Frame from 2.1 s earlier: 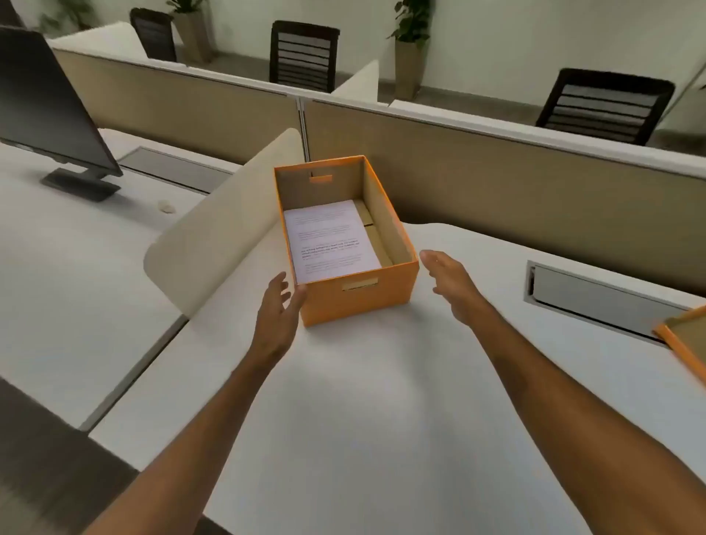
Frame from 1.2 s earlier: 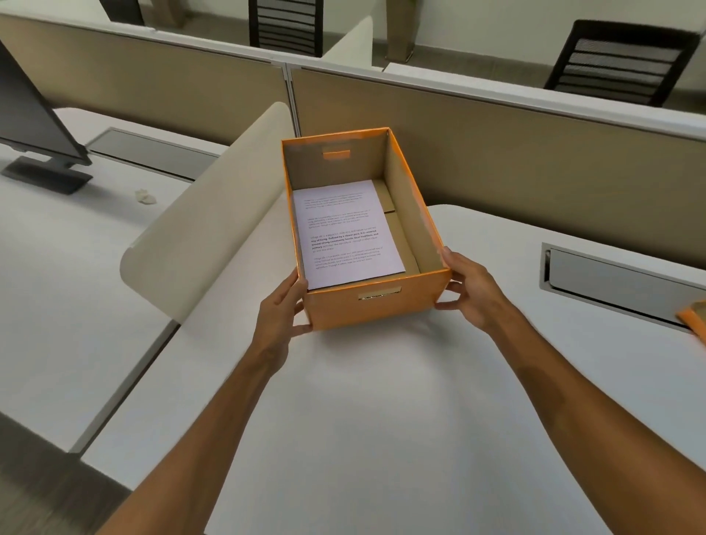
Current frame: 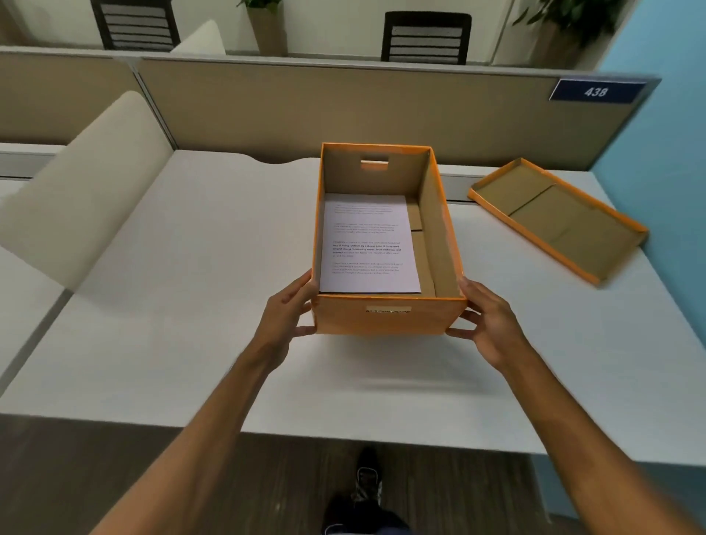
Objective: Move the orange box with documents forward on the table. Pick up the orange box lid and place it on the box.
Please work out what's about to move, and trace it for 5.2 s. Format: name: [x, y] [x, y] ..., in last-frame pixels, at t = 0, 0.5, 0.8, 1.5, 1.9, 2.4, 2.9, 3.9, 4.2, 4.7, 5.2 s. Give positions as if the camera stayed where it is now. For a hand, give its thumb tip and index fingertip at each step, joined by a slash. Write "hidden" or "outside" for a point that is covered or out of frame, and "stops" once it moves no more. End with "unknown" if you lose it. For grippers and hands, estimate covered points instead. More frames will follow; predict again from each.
orange cardboard box with documents: [386, 240] [395, 298] [393, 300] [378, 287] stops
orange box lid: [557, 218] [557, 218] [557, 218] [557, 218] [557, 218] [557, 218] [557, 218] [565, 204] [569, 188] [595, 164] [552, 178]
left hand: [318, 277]/[322, 265] [321, 349]/[321, 332] [321, 356]/[321, 339] [337, 318]/[315, 290] [445, 300]/[432, 264] [554, 243]/[539, 222] [569, 249]/[551, 255] [608, 217]/[597, 220] [629, 204]/[612, 208] [589, 199]/[543, 207] [524, 216]/[503, 212]
right hand: [461, 279]/[450, 280] [475, 357]/[462, 353] [474, 363]/[462, 358] [481, 342]/[481, 333] [534, 321]/[536, 308] [607, 274]/[605, 267] [619, 277]/[623, 279] [604, 258]/[620, 240] [619, 240]/[629, 229] [686, 207]/[696, 195] [669, 220]/[668, 207]

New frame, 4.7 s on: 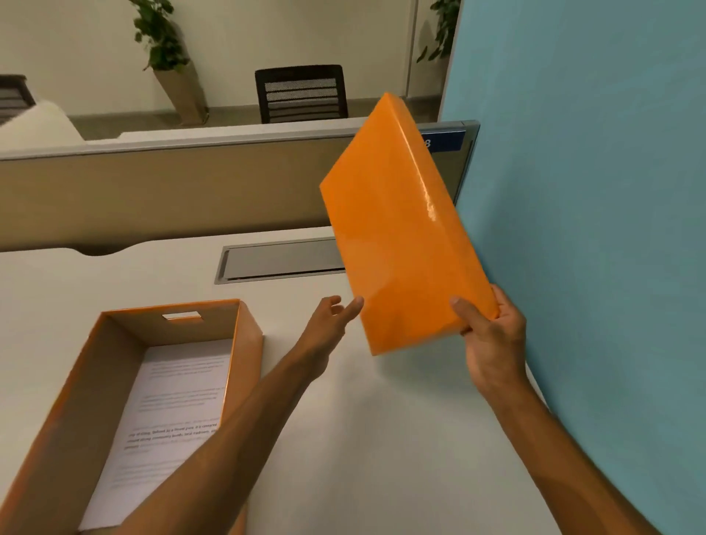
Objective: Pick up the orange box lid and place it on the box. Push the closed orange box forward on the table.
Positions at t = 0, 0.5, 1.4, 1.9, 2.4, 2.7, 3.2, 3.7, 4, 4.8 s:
orange box lid: [403, 232] [360, 253] [151, 360] [145, 428] [151, 430] [155, 427] [172, 422] [189, 426] [192, 432] [190, 424]
left hand: [363, 292]/[343, 294] [289, 324]/[282, 314] outside outside outside outside [17, 450]/[35, 424] [62, 335]/[74, 330] [73, 334]/[85, 333] [55, 366]/[67, 352]
right hand: [454, 298]/[464, 280] [425, 323]/[441, 296] [184, 472]/[208, 443] outside/[197, 513] outside/[205, 522] outside/[212, 521] [193, 449]/[225, 416] [211, 328]/[235, 302] [213, 325]/[236, 302] [206, 357]/[233, 334]

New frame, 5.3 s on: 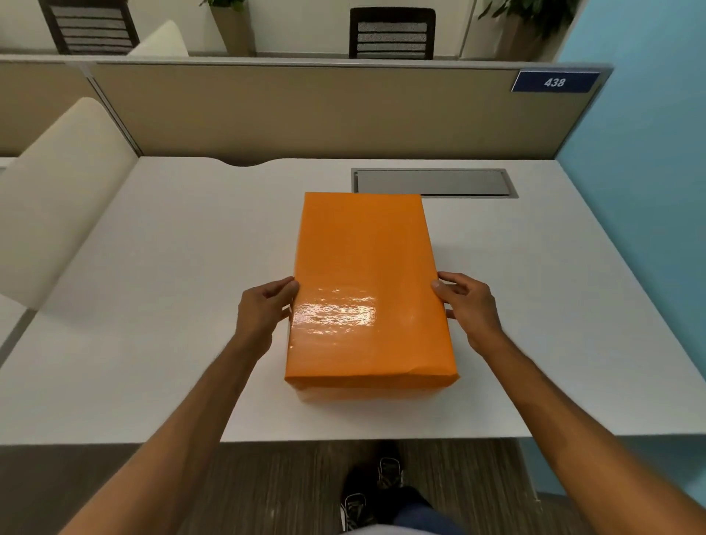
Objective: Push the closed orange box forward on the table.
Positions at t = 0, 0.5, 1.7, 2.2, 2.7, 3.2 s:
orange cardboard box with documents: [368, 325] [368, 323] [242, 271] [170, 236] [156, 211] [154, 206]
orange box lid: [367, 285] [369, 285] [219, 226] [138, 189] [126, 166] [124, 162]
left hand: [295, 284]/[294, 278] [310, 289]/[299, 280] [152, 237]/[147, 233] [79, 198]/[82, 194] [69, 166]/[76, 166] [69, 161]/[64, 161]
right hand: [436, 281]/[440, 271] [428, 299]/[437, 280] [273, 229]/[291, 215] [180, 192]/[207, 183] [163, 172]/[190, 167] [160, 165]/[190, 162]

